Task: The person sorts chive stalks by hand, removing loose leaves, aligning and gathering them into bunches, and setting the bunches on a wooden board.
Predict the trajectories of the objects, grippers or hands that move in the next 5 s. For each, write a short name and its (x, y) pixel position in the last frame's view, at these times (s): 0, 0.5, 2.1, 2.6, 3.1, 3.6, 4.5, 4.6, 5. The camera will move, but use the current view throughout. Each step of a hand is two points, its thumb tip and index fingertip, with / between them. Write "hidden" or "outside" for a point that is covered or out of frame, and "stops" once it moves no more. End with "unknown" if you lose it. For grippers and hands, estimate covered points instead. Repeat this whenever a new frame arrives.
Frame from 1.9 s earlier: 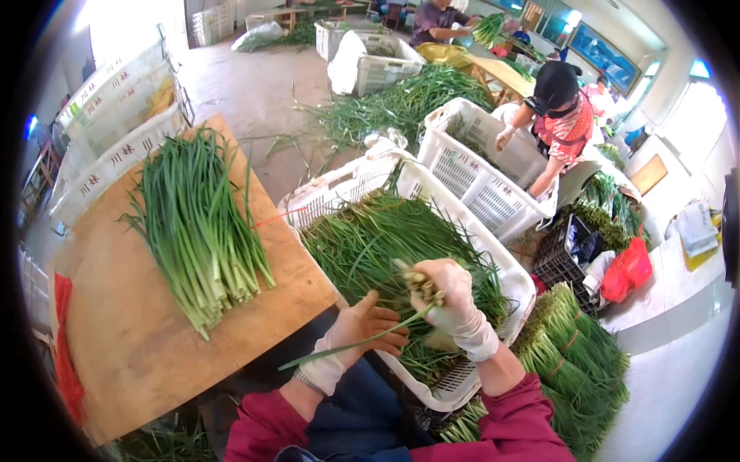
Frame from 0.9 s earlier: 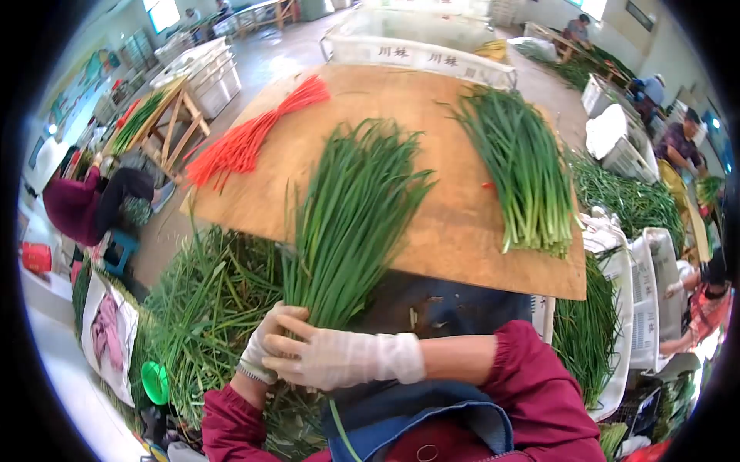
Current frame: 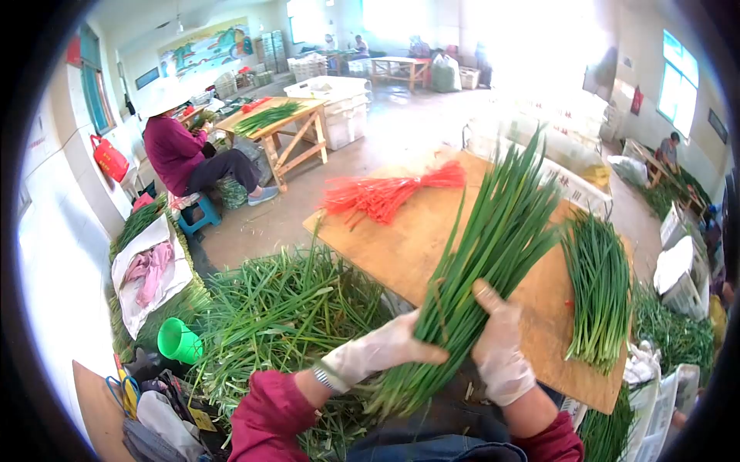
bunch of green chives: (476, 271) (571, 140) (571, 154) (556, 165) (542, 175) (546, 202) (535, 205) stops
left hand: (449, 358)/(458, 318) (560, 198)/(550, 159) (346, 364)/(339, 332) unknown
right hand: (479, 284)/(471, 275) (556, 174)/(558, 160) (573, 104)/(571, 107) unknown

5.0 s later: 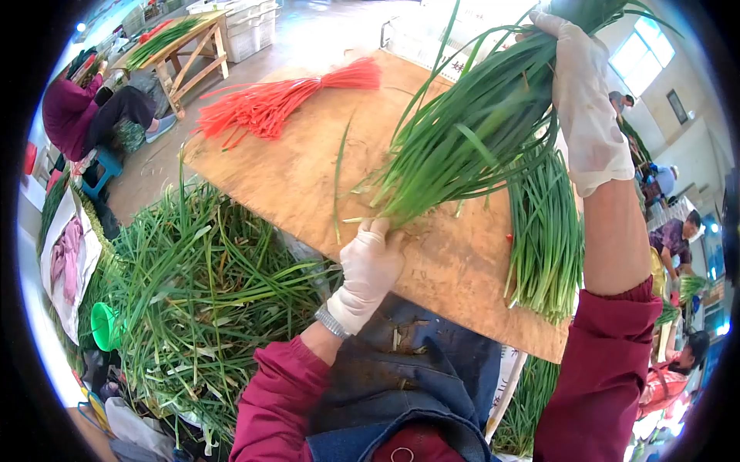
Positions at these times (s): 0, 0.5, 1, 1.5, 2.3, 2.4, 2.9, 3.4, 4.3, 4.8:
bunch of green chives: (486, 121) (494, 127) (523, 127) (429, 202) (471, 240) (475, 240) (456, 246) (473, 268) (315, 348) (405, 262)
left hand: (401, 237)/(390, 222) (347, 273)/(344, 267) (299, 303)/(293, 287) (220, 353)/(222, 326) (330, 299)/(336, 274) (345, 288)/(351, 270) (181, 352)/(182, 351) (367, 281)/(361, 285) (149, 394)/(184, 360) (250, 320)/(260, 331)
right hand: (539, 15)/(535, 24) (556, 27)/(552, 38) (598, 26)/(580, 25) (627, 76)/(585, 52) (585, 149)/(570, 156) (584, 144)/(570, 151) (562, 150)/(557, 164) (608, 198)/(596, 217) unknown

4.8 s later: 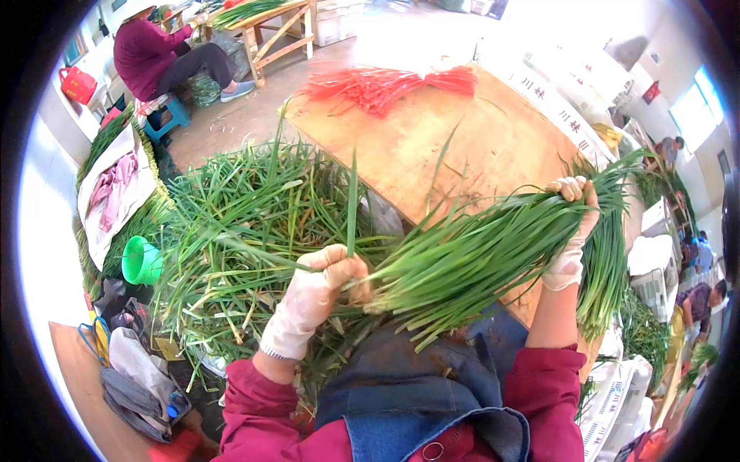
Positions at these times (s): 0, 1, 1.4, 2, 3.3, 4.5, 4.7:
bunch of green chives: (491, 245) (508, 256) (516, 260) (524, 264) stops
left hand: (355, 262)/(359, 275) (429, 245)/(430, 241) (416, 259)/(420, 247) (435, 265)/(435, 262) (384, 263)/(386, 255) (373, 233)/(370, 233) (202, 273)/(198, 272)
right hand: (591, 182)/(584, 193) (607, 220)/(600, 227) (620, 226)/(612, 234) (625, 233)/(618, 240) (620, 221)/(615, 226) stops

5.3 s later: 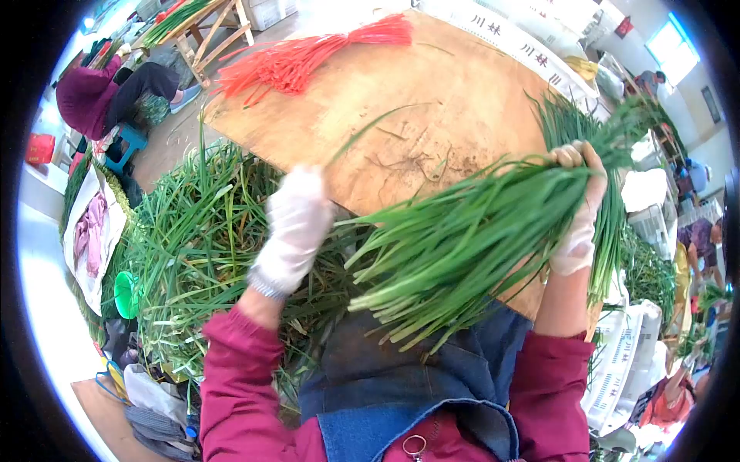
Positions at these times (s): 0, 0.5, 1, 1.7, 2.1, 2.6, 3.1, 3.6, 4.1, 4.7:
bunch of green chives: (486, 231) (471, 207) (454, 200) (446, 197) (453, 194) (452, 194) (448, 207) stops
left hand: (312, 183)/(315, 174) (371, 247)/(364, 215) (352, 201)/(355, 194) (259, 210)/(264, 205) (350, 195)/(346, 186) (322, 199)/(323, 188) (199, 269)/(200, 251) (350, 223)/(353, 219) (330, 219)/(325, 215) (252, 265)/(251, 241)
right hand: (586, 141)/(583, 155) (556, 120)/(545, 126) (530, 128)/(520, 135) (522, 132)/(512, 139) (528, 131)/(516, 138) (541, 125)/(528, 128) (538, 141)/(525, 147) (539, 143)/(530, 145) (547, 131)/(537, 132) (538, 147)/(527, 153)

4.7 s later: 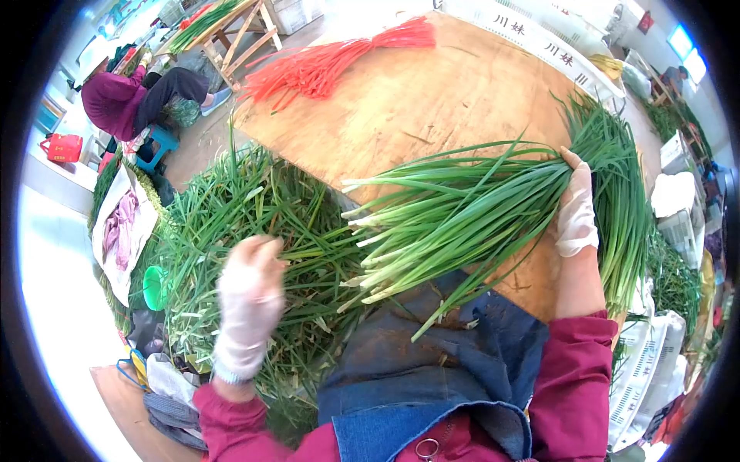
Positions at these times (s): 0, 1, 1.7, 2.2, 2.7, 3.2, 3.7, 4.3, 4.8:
left hand: (278, 264)/(277, 241) (374, 231)/(384, 214) (160, 296)/(161, 283) (373, 221)/(369, 211) (224, 287)/(219, 279) (352, 209)/(355, 203) (255, 224)/(262, 219) (345, 206)/(345, 198) (331, 229)/(319, 234)
right hand: (563, 150)/(552, 156) (558, 149)/(548, 157) (560, 148)/(551, 156) (580, 147)/(572, 154) (579, 148)/(571, 153) (577, 136)/(566, 143) (553, 137)/(544, 144) stops

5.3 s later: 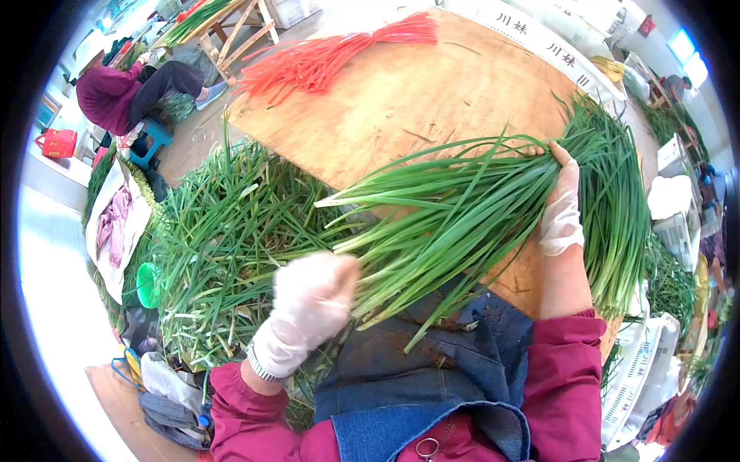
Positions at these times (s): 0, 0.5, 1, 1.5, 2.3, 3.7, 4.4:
bunch of green chives: (465, 214) (476, 222) (481, 221) (490, 230) (478, 236) (486, 219) (466, 188)
left hand: (351, 266)/(349, 263) (372, 250)/(371, 238) (386, 266)/(382, 259) (413, 257)/(415, 258) (351, 298)/(352, 288) (141, 229)/(158, 240) (284, 257)/(290, 260)
right hand: (550, 142)/(544, 149) (573, 154)/(565, 159) (575, 166)/(565, 163) (583, 172)/(574, 171) (579, 175)/(569, 172) (585, 136)/(568, 138) (555, 125)/(551, 118)

